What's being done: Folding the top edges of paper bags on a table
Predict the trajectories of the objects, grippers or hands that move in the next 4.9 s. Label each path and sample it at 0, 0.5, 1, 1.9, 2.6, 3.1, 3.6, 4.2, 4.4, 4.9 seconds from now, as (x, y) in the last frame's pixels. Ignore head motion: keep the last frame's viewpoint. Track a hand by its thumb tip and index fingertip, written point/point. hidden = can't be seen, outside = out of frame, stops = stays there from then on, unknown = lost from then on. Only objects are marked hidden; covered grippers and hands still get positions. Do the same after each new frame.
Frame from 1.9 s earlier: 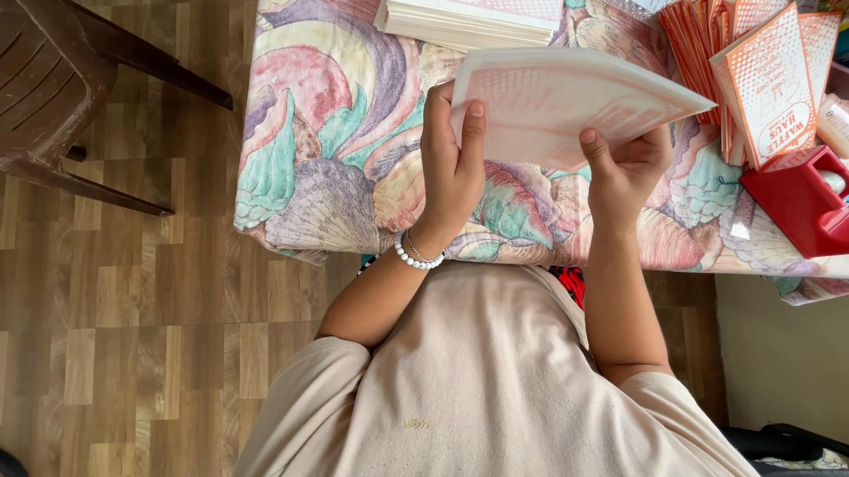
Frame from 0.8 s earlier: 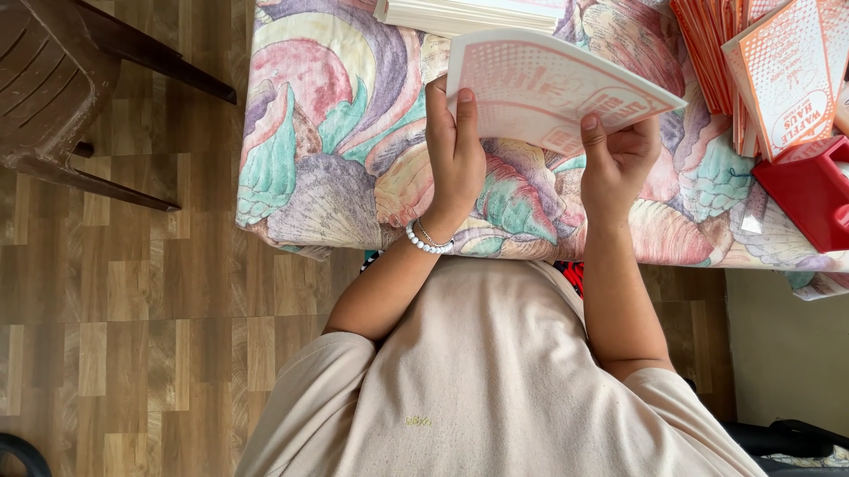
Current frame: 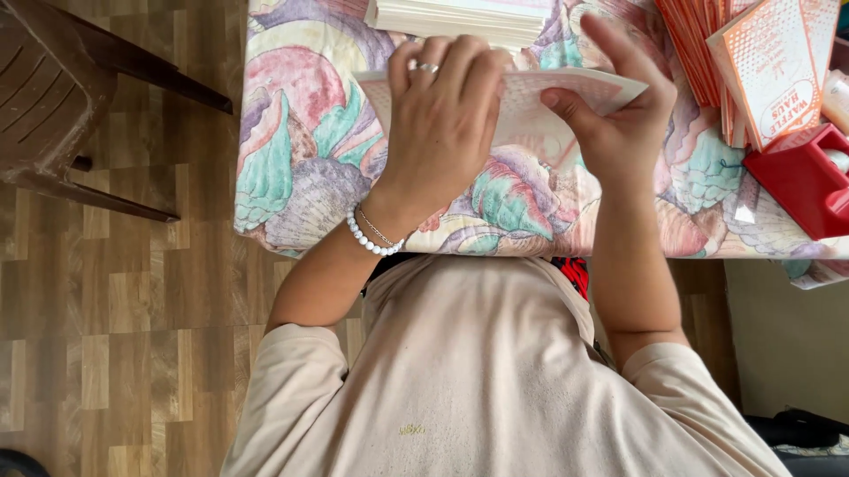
white paper bag sheet with orange Waffle Haus print: (511, 113) (502, 117) (508, 117) (505, 110) (499, 105) (531, 177) (516, 167) stops
left hand: (492, 81)/(495, 65) (428, 111)/(416, 80) (423, 110)/(425, 101) (418, 115)/(421, 97) (419, 117)/(423, 100) (424, 136)/(416, 100) (440, 110)/(448, 105) (446, 109)/(455, 108) (454, 113)/(455, 112) (455, 107)/(454, 114)
right hand: (543, 90)/(594, 18) (549, 110)/(579, 73) (551, 115)/(579, 80) (545, 118)/(580, 80) (474, 51)/(478, 51) (502, 101)/(501, 107) (486, 105)/(484, 107) (504, 108)/(487, 107) (500, 114)/(484, 114) (493, 114)/(484, 114)

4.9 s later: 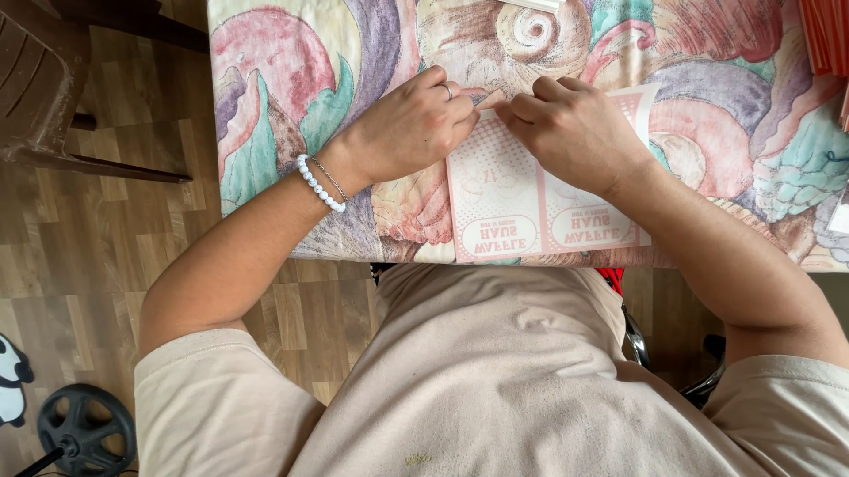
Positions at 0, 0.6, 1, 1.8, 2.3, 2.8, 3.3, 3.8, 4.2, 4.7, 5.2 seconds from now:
left hand: (470, 110)/(469, 115) (464, 104)/(468, 112) (468, 105)/(472, 107) (466, 111)/(451, 129) (435, 118)/(428, 120) (471, 145)/(491, 102) (479, 152)/(494, 106) (477, 153)/(504, 106) (486, 145)/(512, 107) (490, 148)/(522, 103) (499, 139)/(502, 140)
right hand: (520, 112)/(508, 111) (513, 106)/(518, 107) (526, 105)/(511, 101) (525, 114)/(498, 111) (512, 118)/(503, 112) (518, 116)/(512, 117) (554, 106)/(556, 117) (560, 112)/(564, 135) (558, 108)/(562, 108) (575, 100)/(577, 114) (571, 105)/(576, 117)

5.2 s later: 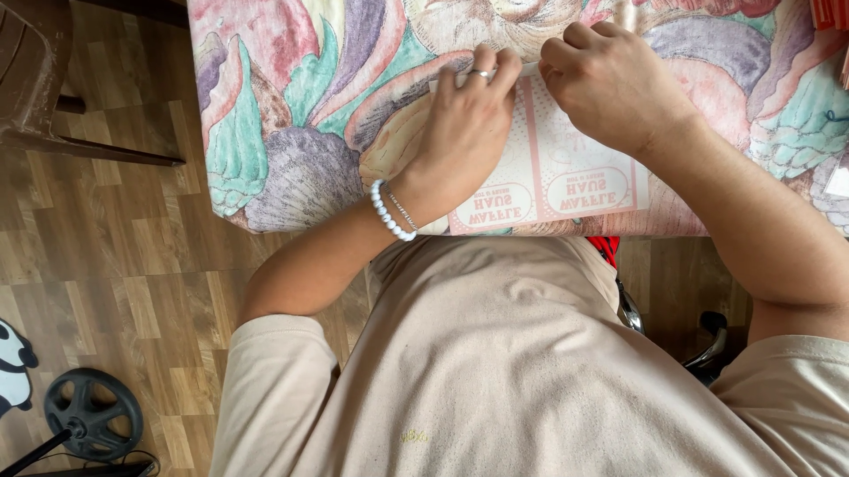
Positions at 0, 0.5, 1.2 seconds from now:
left hand: (488, 106)/(491, 107) (511, 110)/(533, 57) (514, 113)/(545, 63)
right hand: (562, 68)/(568, 81) (620, 42)/(601, 60) (598, 56)/(601, 72)

